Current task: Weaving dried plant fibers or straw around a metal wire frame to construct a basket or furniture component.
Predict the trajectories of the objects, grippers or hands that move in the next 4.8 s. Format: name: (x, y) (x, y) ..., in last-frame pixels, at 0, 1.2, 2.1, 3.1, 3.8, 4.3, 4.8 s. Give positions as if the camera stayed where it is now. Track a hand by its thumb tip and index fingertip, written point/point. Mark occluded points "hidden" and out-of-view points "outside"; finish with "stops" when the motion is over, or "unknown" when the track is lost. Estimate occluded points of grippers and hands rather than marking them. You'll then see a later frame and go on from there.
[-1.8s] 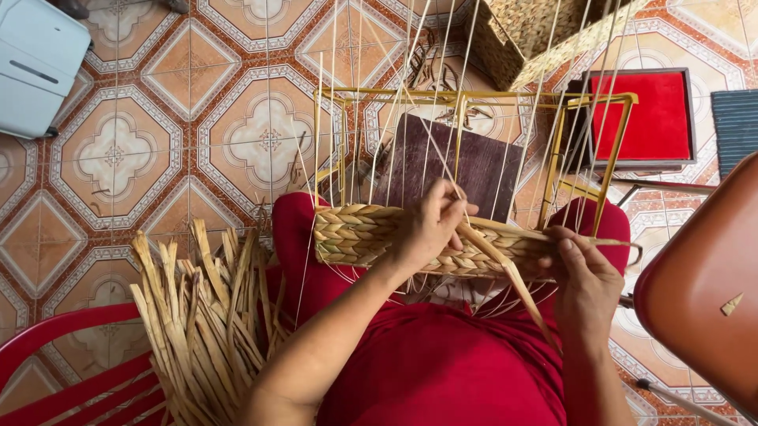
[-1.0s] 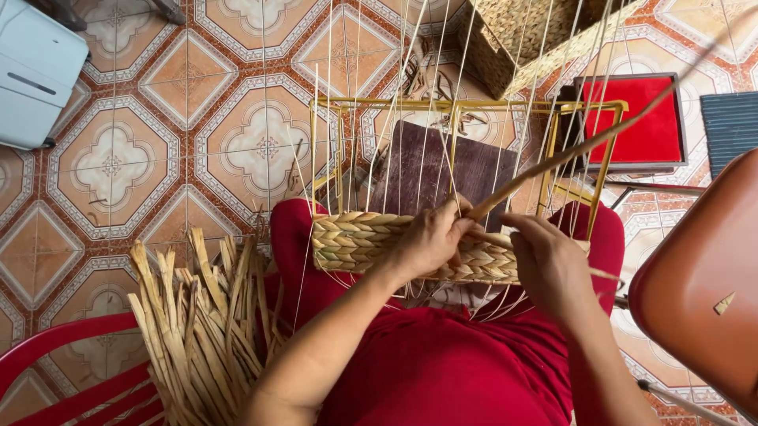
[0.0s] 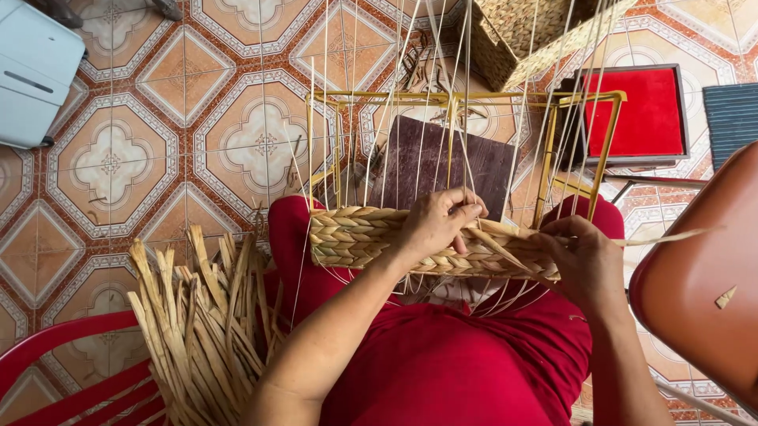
long dried straw strand: hidden hidden hidden hidden (484, 258) (530, 225) (678, 274)
left hand: (478, 211)/(481, 215) (484, 216)/(486, 214) (502, 208)/(501, 213) (238, 283)/(219, 279) (440, 271)/(442, 257) (505, 227)/(503, 210) (500, 229)/(502, 220)
right hand: (540, 240)/(547, 232) (516, 222)/(506, 212) (531, 243)/(554, 246) (563, 244)/(568, 255) (548, 259)/(543, 221) unknown

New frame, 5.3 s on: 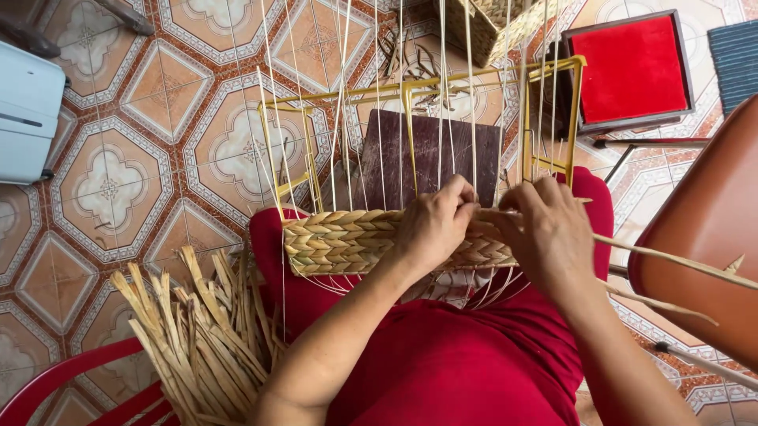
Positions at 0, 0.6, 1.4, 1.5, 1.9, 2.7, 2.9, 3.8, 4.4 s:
long dried straw strand: (651, 252) (665, 316) (561, 291) (563, 293) (524, 242) (642, 213) (590, 122) (667, 205) (696, 268)
left hand: (469, 201)/(466, 200) (484, 203)/(479, 204) (500, 206)/(509, 201) (490, 198)/(494, 197) (483, 197)/(475, 181) (492, 207)/(505, 195) (494, 193)/(501, 190) (515, 202)/(508, 185) (513, 206)/(506, 199)
right hand: (490, 219)/(510, 201) (516, 214)/(513, 203) (562, 213)/(574, 202) (564, 218)/(575, 210) (520, 257)/(540, 227) (514, 217)/(509, 202) (535, 216)/(526, 220) (547, 243)/(561, 227) (552, 208)/(547, 195)

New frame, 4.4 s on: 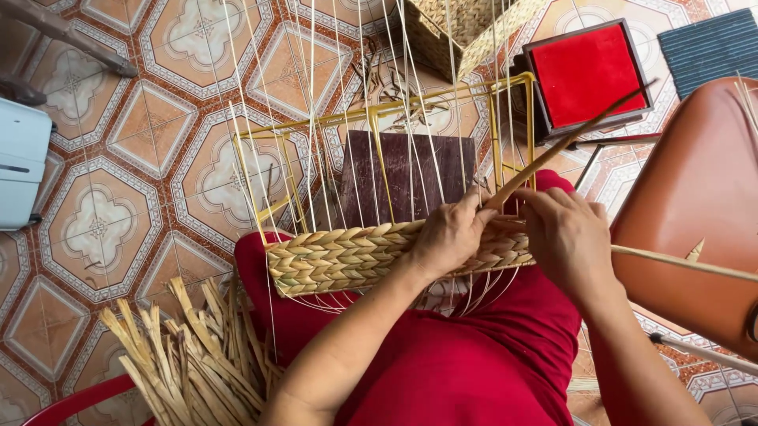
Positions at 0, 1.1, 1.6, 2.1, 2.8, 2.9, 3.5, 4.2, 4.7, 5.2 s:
yellow wire basket frame with woven straw panel: (393, 226) (394, 224) (392, 224) (393, 223) (389, 226) (389, 225) (391, 225) (392, 226) (387, 227) (376, 225)
long dried straw strand: (663, 258) (589, 281) (537, 227) (607, 140) (598, 144) (635, 210) (670, 247) (663, 230) (660, 258) (650, 278)
left hand: (491, 211)/(484, 205) (500, 201)/(501, 205) (492, 217)/(489, 178) (502, 206)/(489, 193) (503, 202)/(503, 200) (508, 207)/(509, 209) (493, 186)/(489, 184) (527, 217)/(516, 213) (512, 200)/(504, 192) (509, 208)/(506, 203)
right hand: (526, 211)/(520, 199) (558, 220)/(564, 215) (533, 249)/(522, 212) (539, 208)/(525, 189) (571, 201)/(558, 201) (555, 210)/(543, 204) (552, 216)/(550, 208) (536, 191)/(543, 173) (536, 194)/(528, 182) (532, 191)/(527, 188)

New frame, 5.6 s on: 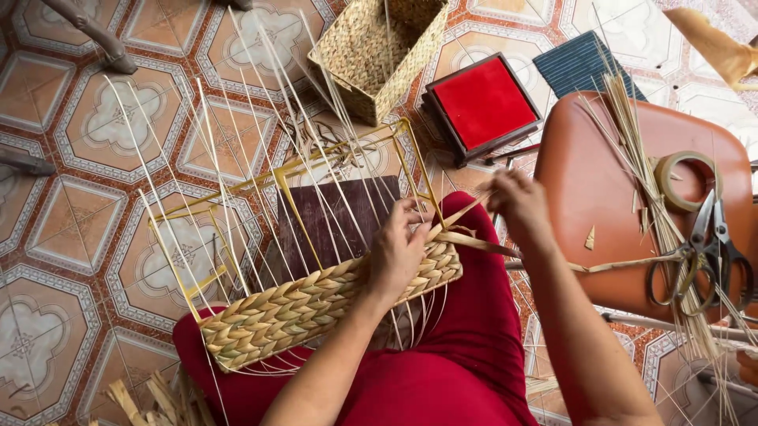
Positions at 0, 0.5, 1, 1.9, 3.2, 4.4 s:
thin pale binding strip: hidden hidden (607, 97) (544, 177) (325, 235) (283, 308)
left hand: (426, 225)/(417, 206) (389, 250)/(395, 242) (422, 225)/(425, 212) (468, 165)/(465, 172) (167, 285)/(159, 263) (296, 320)/(265, 332)
right hand: (501, 176)/(494, 174) (648, 122)/(650, 119) (607, 122)/(607, 118) (574, 186)/(578, 179) (440, 196)/(428, 196) (299, 303)/(298, 296)

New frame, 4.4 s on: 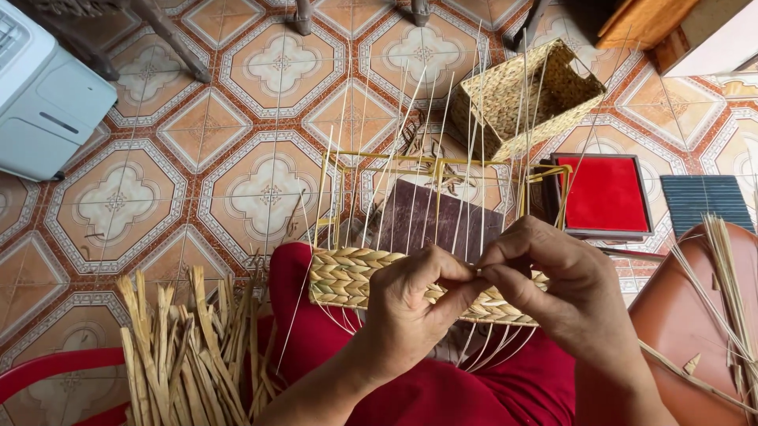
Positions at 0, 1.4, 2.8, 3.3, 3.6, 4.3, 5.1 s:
thin pale binding strip: (478, 270) (483, 284) (476, 270) (464, 273) (457, 260) (459, 244) (453, 246)
left hand: (485, 285)/(462, 281) (484, 288)/(472, 276) (474, 280)/(460, 268) (463, 280)/(450, 275) (453, 269)/(444, 267) (467, 259)/(460, 238) (454, 238)/(443, 239)
right hand: (492, 273)/(494, 267) (490, 283)/(490, 278) (486, 272)/(488, 274) (477, 265)/(477, 267) (482, 255)/(471, 258) (473, 252)/(469, 247) (457, 259)/(459, 244)

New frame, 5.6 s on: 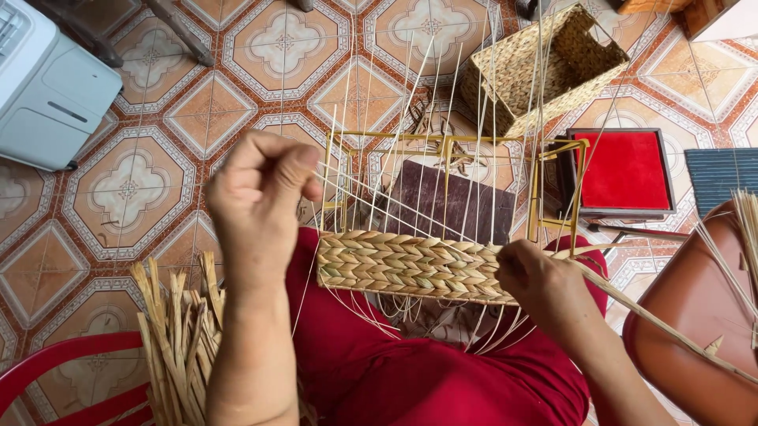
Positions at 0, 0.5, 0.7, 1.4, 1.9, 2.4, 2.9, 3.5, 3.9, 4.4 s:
thin pale binding strip: (409, 217) (388, 202) (378, 164) (490, 216) (526, 240) (521, 250) (407, 279) (420, 276) (429, 273) (404, 236)
left hand: (311, 149)/(307, 161) (203, 100)/(210, 125) (150, 102)/(160, 125) (393, 207)/(395, 209) (289, 178)/(296, 181) (309, 175)/(316, 181) (339, 190)/(348, 196) (387, 200)/(395, 194) (368, 189)/(385, 190) (292, 162)/(311, 165)
right hand: (500, 269)/(507, 259) (559, 279)/(567, 270) (592, 296)/(594, 285) (551, 217)/(527, 211) outside outside (577, 254)/(550, 249) (429, 300)/(418, 306) (427, 310)/(420, 314) (470, 276)/(464, 277)

